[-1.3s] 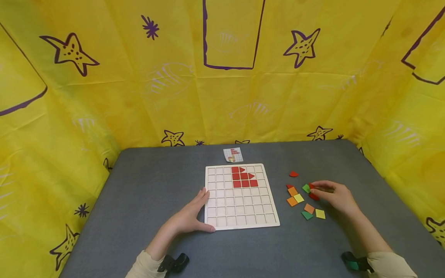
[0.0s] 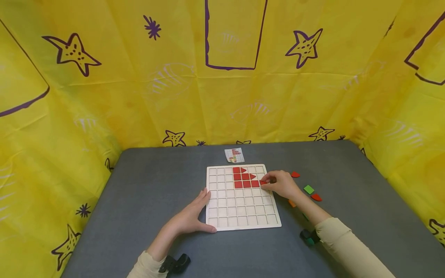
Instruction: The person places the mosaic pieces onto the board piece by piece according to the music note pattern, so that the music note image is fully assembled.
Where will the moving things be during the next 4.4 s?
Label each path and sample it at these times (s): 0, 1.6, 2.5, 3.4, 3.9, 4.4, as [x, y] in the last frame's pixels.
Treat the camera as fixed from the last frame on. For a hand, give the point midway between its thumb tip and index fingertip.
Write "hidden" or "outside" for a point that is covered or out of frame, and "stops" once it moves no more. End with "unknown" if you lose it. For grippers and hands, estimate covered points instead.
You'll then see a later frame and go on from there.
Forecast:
orange square tile: [294, 192] [294, 192] [294, 193] [252, 193] [240, 191] [239, 192]
right hand: [260, 186] [294, 191] [294, 193] [252, 192] [239, 190] [238, 192]

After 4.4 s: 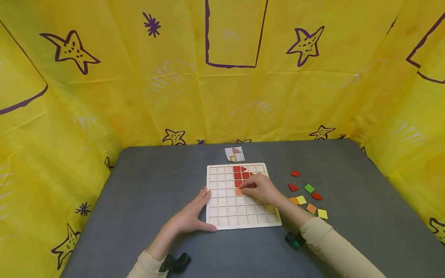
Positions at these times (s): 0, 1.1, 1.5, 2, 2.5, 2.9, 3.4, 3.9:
orange square tile: [294, 200] [294, 200] [293, 201] [293, 201] [288, 199] [262, 197] [249, 198] [244, 208]
right hand: [238, 191] [285, 192] [292, 200] [292, 204] [287, 201] [261, 200] [247, 201] [241, 211]

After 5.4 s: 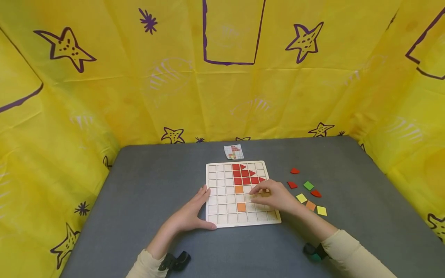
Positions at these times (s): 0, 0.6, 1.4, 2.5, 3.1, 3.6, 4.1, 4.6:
light green square tile: [308, 185] [307, 185] [306, 185] [246, 198] [239, 198] stops
right hand: [249, 200] [303, 185] [306, 186] [245, 200] [239, 202] [244, 197] [277, 192] [294, 187]

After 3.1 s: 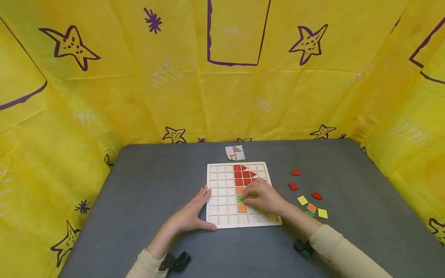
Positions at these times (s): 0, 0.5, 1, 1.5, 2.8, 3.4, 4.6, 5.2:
red quarter-circle tile: [293, 186] [293, 186] [293, 186] [293, 186] [288, 188] [278, 191] [243, 218] [243, 218]
right hand: [240, 203] [246, 198] [279, 194] [296, 189] [288, 189] [276, 194] [243, 219] [252, 211]

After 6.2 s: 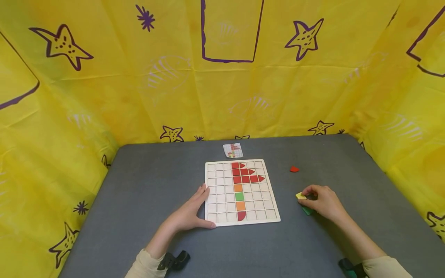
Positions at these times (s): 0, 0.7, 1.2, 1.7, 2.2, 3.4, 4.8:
yellow square tile: [300, 196] [291, 193] [265, 191] [237, 204] [230, 207] stops
yellow square tile: [321, 209] [321, 209] [321, 209] [321, 209] [321, 209] hidden [285, 199]
right hand: [300, 200] [291, 195] [265, 194] [236, 208] [230, 211] [291, 200] [287, 202]

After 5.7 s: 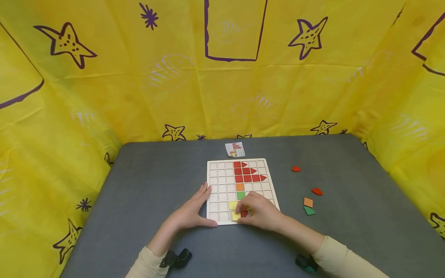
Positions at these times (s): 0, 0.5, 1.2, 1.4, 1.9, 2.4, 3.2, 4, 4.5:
orange square tile: [308, 202] [308, 202] [308, 202] [308, 202] [308, 203] [309, 203] [297, 199] [234, 206] [223, 206]
right hand: [235, 220] [233, 221] [232, 220] [235, 216] [287, 200] [311, 206] [296, 202] [232, 210] [220, 211]

